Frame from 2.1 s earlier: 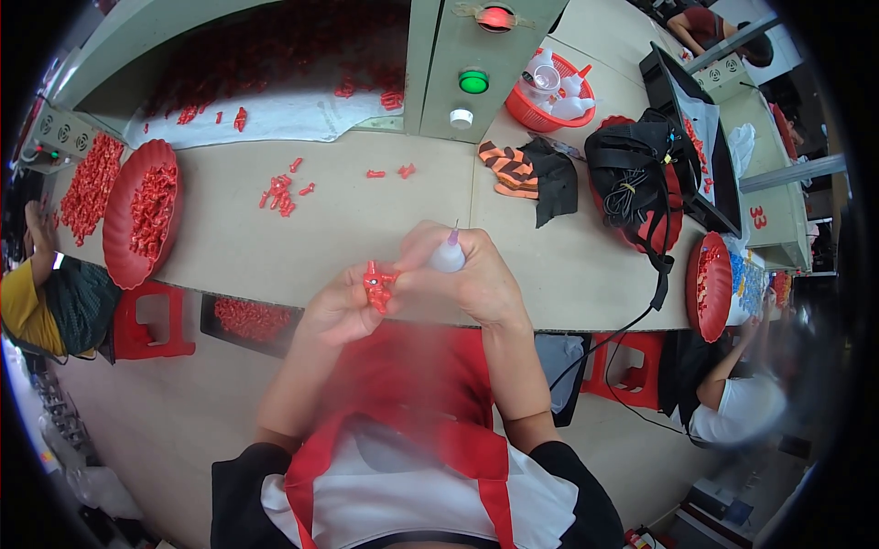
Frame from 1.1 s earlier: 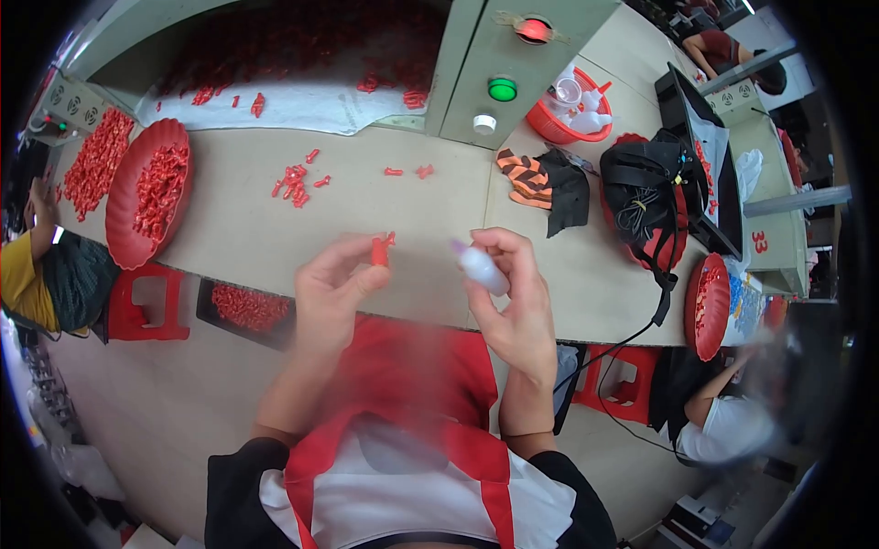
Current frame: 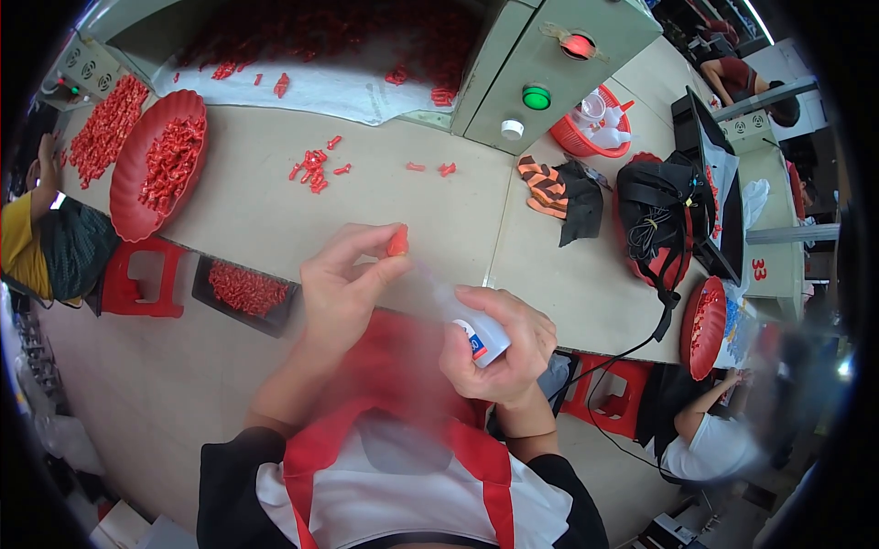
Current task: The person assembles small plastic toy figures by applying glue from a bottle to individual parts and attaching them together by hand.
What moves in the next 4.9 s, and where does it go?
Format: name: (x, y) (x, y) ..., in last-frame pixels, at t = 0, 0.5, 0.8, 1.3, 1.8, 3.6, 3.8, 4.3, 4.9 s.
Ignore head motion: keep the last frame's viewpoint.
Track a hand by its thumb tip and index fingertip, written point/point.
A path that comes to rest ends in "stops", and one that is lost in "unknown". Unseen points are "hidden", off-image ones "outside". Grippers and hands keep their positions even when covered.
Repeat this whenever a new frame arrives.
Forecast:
white glue bottle with purple needle tip: (474, 331) (480, 327) (481, 328) (482, 327) (481, 330) (480, 298) (482, 298) (485, 287) (483, 288)
red toy figure: (397, 243) (400, 246) (399, 247) (399, 247) hidden (408, 261) stops
small red toy limb: (342, 169) (342, 169) (342, 169) (342, 169) (342, 169) (429, 272) stops
right hand: (461, 324)/(470, 291) (463, 324)/(474, 292) (464, 324)/(474, 292) (467, 323)/(477, 291) (465, 324)/(473, 295) (443, 281)/(448, 270) stops

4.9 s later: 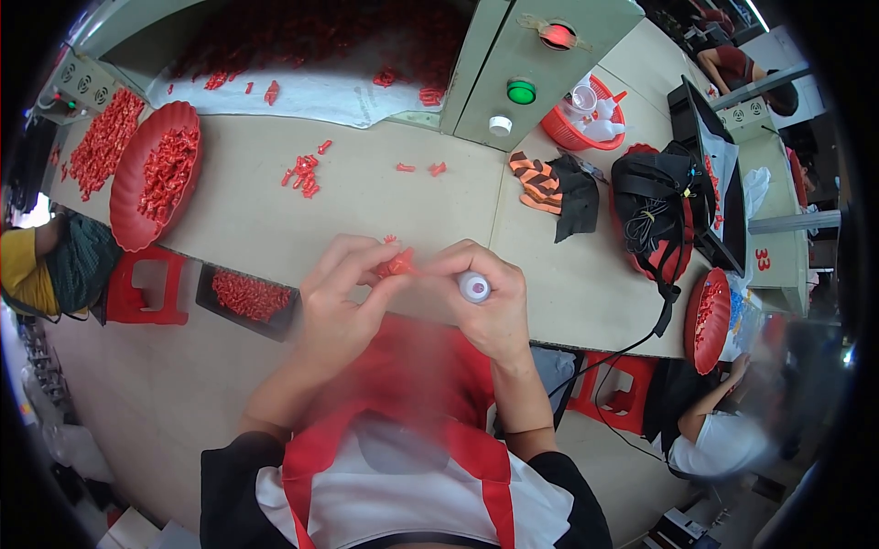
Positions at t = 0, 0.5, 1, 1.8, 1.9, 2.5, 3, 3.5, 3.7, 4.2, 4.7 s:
white glue bottle with purple needle tip: (474, 287) (470, 289) (446, 331) (409, 358) (408, 356) (408, 350) (416, 339) (426, 331) (425, 329) (430, 325) (451, 320)
red toy figure: (398, 264) (393, 262) (388, 265) (383, 273) (383, 273) (384, 272) (385, 271) (385, 272) (385, 270) (389, 272) (397, 266)
left hand: (403, 276)/(397, 247) (397, 277)/(392, 245) (387, 279)/(390, 245) (387, 290)/(387, 252) (387, 289)/(387, 250) (389, 284)/(382, 252) (384, 280)/(381, 254) (380, 280)/(382, 256) (382, 280)/(383, 255) (383, 280)/(384, 255) (391, 279)/(394, 253)
right hand: (427, 279)/(434, 272) (425, 281)/(430, 271) (404, 309)/(416, 289) (388, 310)/(396, 303) (386, 310)/(395, 303) (391, 304)/(396, 300) (391, 303)/(404, 299) (387, 297)/(406, 273) (390, 296)/(407, 271) (392, 296)/(411, 270) (414, 294)/(425, 279)

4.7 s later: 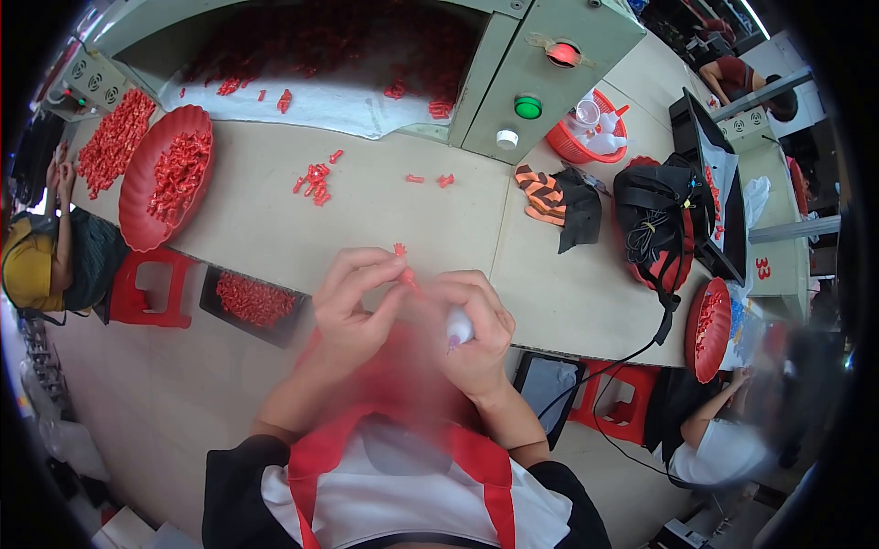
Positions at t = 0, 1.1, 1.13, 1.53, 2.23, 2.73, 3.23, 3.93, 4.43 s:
white glue bottle with purple needle tip: (459, 327) (451, 290) (452, 289) (492, 278) (510, 339) (497, 347) (496, 345) (499, 344) (540, 232)
left hand: (400, 287)/(403, 262) (202, 130)/(199, 114) (212, 115)/(208, 99) (373, 51)/(373, 50) (394, 258)/(418, 234) (403, 266)/(419, 238) (396, 263)/(412, 235) (396, 268)/(415, 241) (403, 247)/(419, 224)
right hand: (423, 301)/(434, 287) (420, 276)/(427, 266) (423, 275)/(429, 264) (469, 278)/(476, 246) (487, 341)/(510, 301) (479, 335)/(496, 305) (466, 338)/(483, 309) (478, 336)/(493, 303) (520, 227)/(528, 219)

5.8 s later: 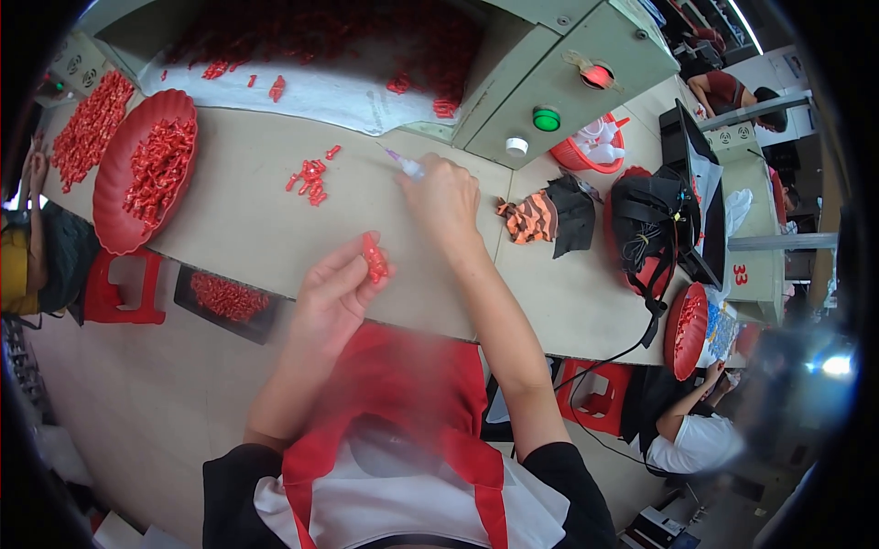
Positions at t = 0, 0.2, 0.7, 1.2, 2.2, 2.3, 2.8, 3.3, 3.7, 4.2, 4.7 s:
white glue bottle with purple needle tip: (413, 170) (465, 209) (496, 303) (479, 350) (442, 382) (450, 377) (491, 302) (489, 286) (484, 270) (482, 262) (486, 261)
red toy figure: (375, 259) (368, 262) (414, 278) (424, 286) (410, 301) (412, 301) (417, 304) (415, 295) (409, 285) (404, 282) (400, 282)
small red toy limb: hidden (415, 208) (436, 284) (445, 293) hidden hidden hidden hidden hidden hidden hidden
left hand: (357, 261)/(374, 237) (350, 262)/(363, 237) (401, 284)/(411, 255) (409, 291)/(422, 271) (400, 306)/(406, 295) (399, 307)/(409, 290) (401, 302)/(414, 284) (396, 287)/(413, 275) (386, 274)/(415, 270) (378, 269)/(415, 266) (373, 269)/(418, 262)
right hand: (409, 179)/(422, 172) (426, 214)/(420, 211) (446, 296)/(450, 282) (446, 310)/(452, 301) (433, 342)/(432, 322) (436, 339)/(434, 322) (444, 309)/(445, 296) (445, 296)/(446, 290) (437, 279)/(438, 269) (435, 281)/(441, 269) (443, 278)/(453, 246)

